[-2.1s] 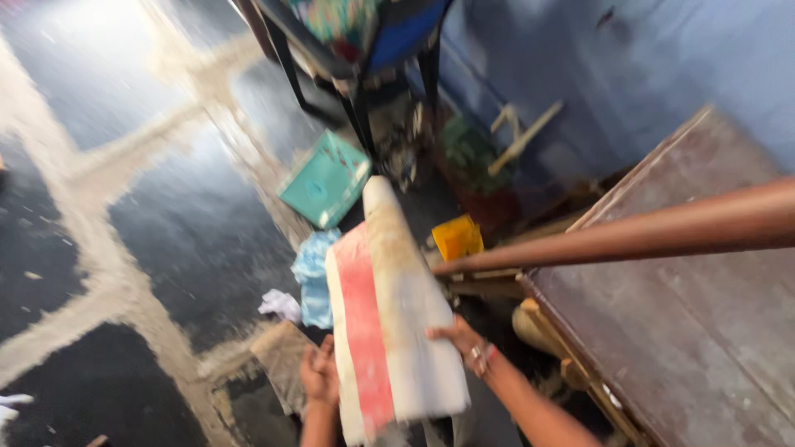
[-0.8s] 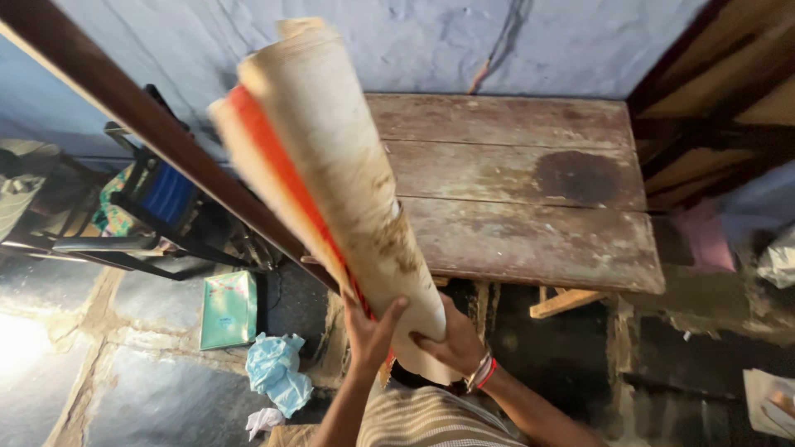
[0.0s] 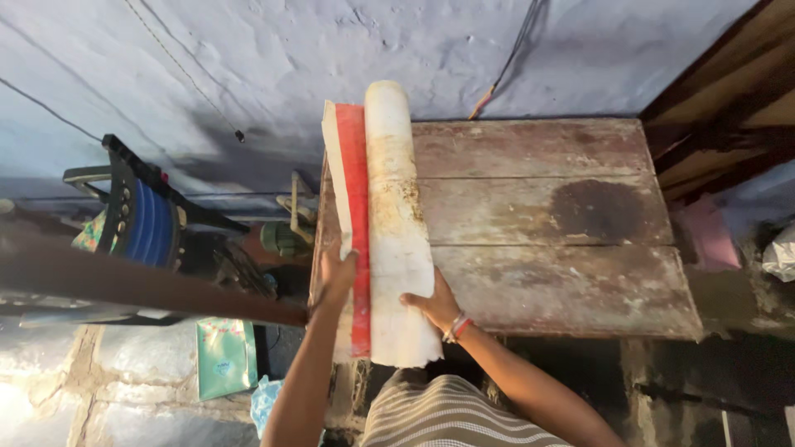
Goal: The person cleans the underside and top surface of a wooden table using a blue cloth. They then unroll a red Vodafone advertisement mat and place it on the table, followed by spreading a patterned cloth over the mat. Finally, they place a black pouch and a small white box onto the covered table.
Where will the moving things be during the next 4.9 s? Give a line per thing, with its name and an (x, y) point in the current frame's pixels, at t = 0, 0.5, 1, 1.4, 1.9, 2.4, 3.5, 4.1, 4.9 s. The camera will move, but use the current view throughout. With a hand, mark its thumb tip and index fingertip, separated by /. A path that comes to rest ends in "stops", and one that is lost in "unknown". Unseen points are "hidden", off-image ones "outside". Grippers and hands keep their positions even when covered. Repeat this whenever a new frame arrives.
red Vodafone advertisement mat: (383, 226) (357, 219) (357, 223) (356, 221) (366, 225) (370, 216) (423, 206) (458, 207) (475, 200)
left hand: (355, 250)/(346, 231) (324, 235)/(317, 230) (321, 238)/(311, 233) (308, 237)/(299, 226) (358, 253)/(363, 255) (379, 242)/(377, 239) (443, 248)/(440, 240) (474, 245)/(468, 238) (527, 244)/(525, 228)
right hand: (401, 297)/(412, 264) (366, 269)/(376, 249) (368, 274)/(373, 257) (371, 277)/(382, 264) (392, 281)/(401, 249) (388, 265)/(402, 236) (486, 261)/(485, 240) (528, 265)/(539, 240) (559, 264)/(583, 240)

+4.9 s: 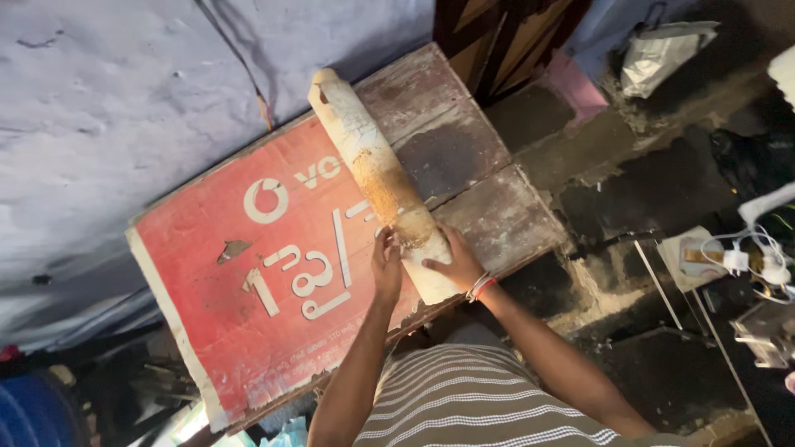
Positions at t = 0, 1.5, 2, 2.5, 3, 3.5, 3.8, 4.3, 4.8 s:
red Vodafone advertisement mat: (317, 242) (377, 208) (357, 193) (363, 195) (372, 211) (369, 215) (373, 213) (370, 202) (413, 163)
left hand: (395, 245)/(387, 226) (496, 200)/(489, 186) (497, 182)/(483, 172) (481, 212)/(466, 189) (462, 230)/(439, 212) (467, 227)/(444, 209) (469, 227)/(446, 209) (515, 156)/(495, 133) (520, 142)/(497, 120)
right hand: (423, 262)/(437, 220) (552, 189)/(538, 190) (542, 206)/(554, 176) (547, 192)/(572, 162) (515, 186)/(523, 163) (520, 175)/(511, 181) (538, 173)/(515, 189) (526, 162)/(530, 157) (503, 129)/(494, 140)

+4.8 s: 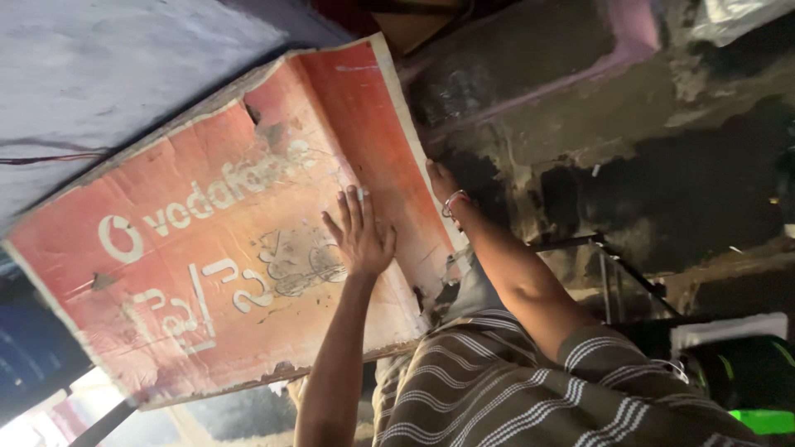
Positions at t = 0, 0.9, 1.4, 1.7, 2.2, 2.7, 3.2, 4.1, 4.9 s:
red Vodafone advertisement mat: (248, 236) (254, 231) (248, 245) (236, 240) (238, 241) (229, 243) (237, 240) (241, 246) (234, 279)
left hand: (389, 225)/(363, 192) (391, 223)/(372, 193) (389, 231)/(370, 203) (387, 227)/(370, 197) (385, 227)/(369, 197) (385, 225)/(370, 197) (389, 230)/(372, 197) (331, 282)/(313, 257) (306, 299)/(284, 277)
right hand: (424, 156)/(422, 159) (435, 117)/(425, 130) (389, 75)/(376, 89) (414, 81)/(397, 84) (376, 12)/(373, 9) (360, 74)/(365, 83) (414, 209)/(415, 209) (392, 191)/(386, 196) (395, 238)/(409, 215)

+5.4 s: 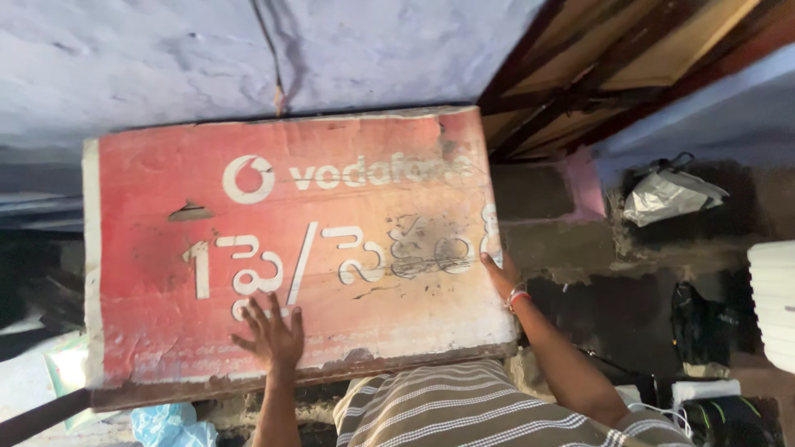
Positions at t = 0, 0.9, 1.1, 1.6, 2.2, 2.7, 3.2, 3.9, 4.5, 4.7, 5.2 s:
red Vodafone advertisement mat: (298, 248) (302, 243) (295, 236) (293, 222) (297, 224) (303, 204) stops
left hand: (297, 310)/(269, 292) (299, 306)/(274, 288) (298, 297)/(272, 280) (319, 288)/(293, 267) (344, 314)/(322, 293) (375, 391)/(360, 365) outside/(342, 446) outside outside outside outside
right hand: (482, 251)/(487, 246) (486, 257)/(501, 250) (492, 273)/(508, 258) (503, 292)/(516, 282) (501, 284)/(520, 280) (480, 299)/(498, 278) (469, 321)/(480, 296) (350, 369)/(364, 323) (327, 365)/(334, 305) (326, 370)/(335, 307) (370, 389)/(373, 331)

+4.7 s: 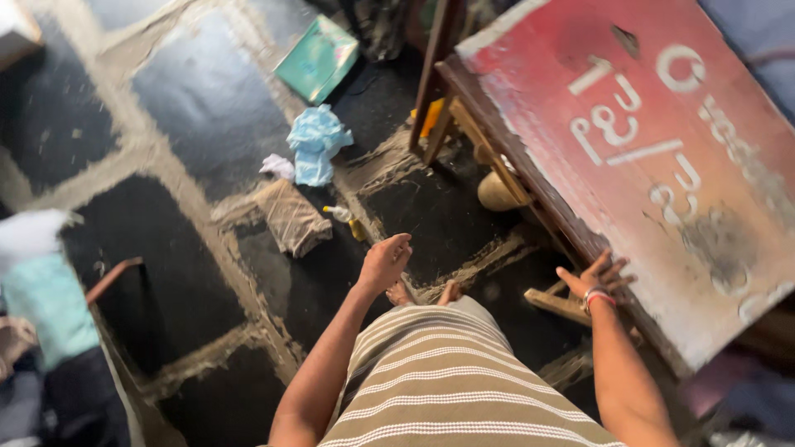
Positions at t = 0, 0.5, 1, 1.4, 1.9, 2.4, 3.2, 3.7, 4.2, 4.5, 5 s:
beige patterned cloth: (293, 219) (293, 219) (293, 219) (293, 219) (293, 219) (272, 196) (365, 284) (417, 282) (460, 259) (480, 224) (498, 172)
left hand: (408, 251)/(408, 238) (316, 310)/(313, 303) (275, 293)/(272, 287) (266, 256)/(266, 253) (253, 237)/(256, 234) (258, 221)/(258, 219) (303, 280)/(317, 280) (400, 272)/(416, 273) (469, 239)/(479, 244) (497, 208)/(505, 215) (494, 149)/(504, 155)
right hand: (553, 266)/(613, 243) (543, 310)/(578, 285) (392, 261)/(406, 262) (299, 231)/(306, 233) (276, 210)/(288, 203) (266, 204)/(272, 196) (309, 235)/(293, 223) (490, 302)/(479, 288) (680, 388)/(644, 306) (627, 308)/(598, 270) (644, 188)/(647, 163)

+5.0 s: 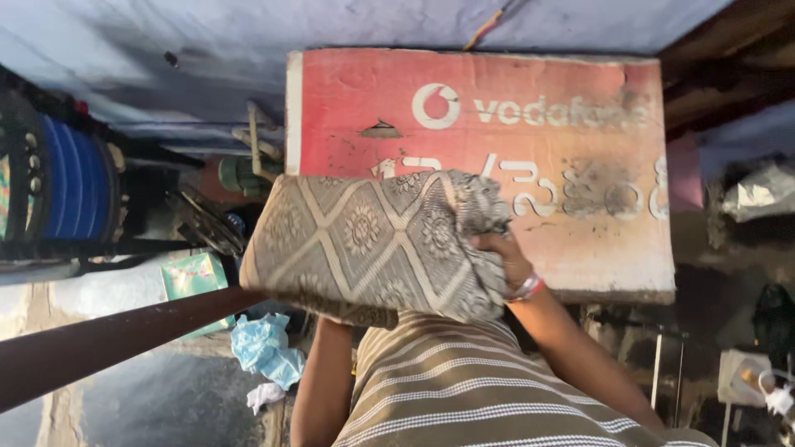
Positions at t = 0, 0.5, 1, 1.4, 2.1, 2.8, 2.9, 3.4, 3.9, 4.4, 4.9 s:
beige patterned cloth: (379, 246) (588, 211) (563, 147) (459, 141) (486, 158) (495, 172) (483, 164) (333, 149) (336, 163) (324, 171) (327, 167)
left hand: (358, 256)/(369, 243) (442, 238)/(456, 216) (414, 254)/(416, 226) (343, 297)/(350, 258) (350, 316)/(372, 284) (364, 251)/(344, 242) (330, 211)/(310, 203) outside (380, 164)/(373, 142) (321, 207)/(297, 195) (315, 218)/(288, 209)
right hand: (475, 244)/(459, 213) (591, 205)/(581, 169) (621, 73)/(609, 39) outside (613, 9)/outside (639, 91)/(618, 74) (641, 106)/(623, 87) (448, 262)/(476, 217) (422, 271)/(422, 261) (351, 301)/(364, 262) (384, 201)/(386, 200)

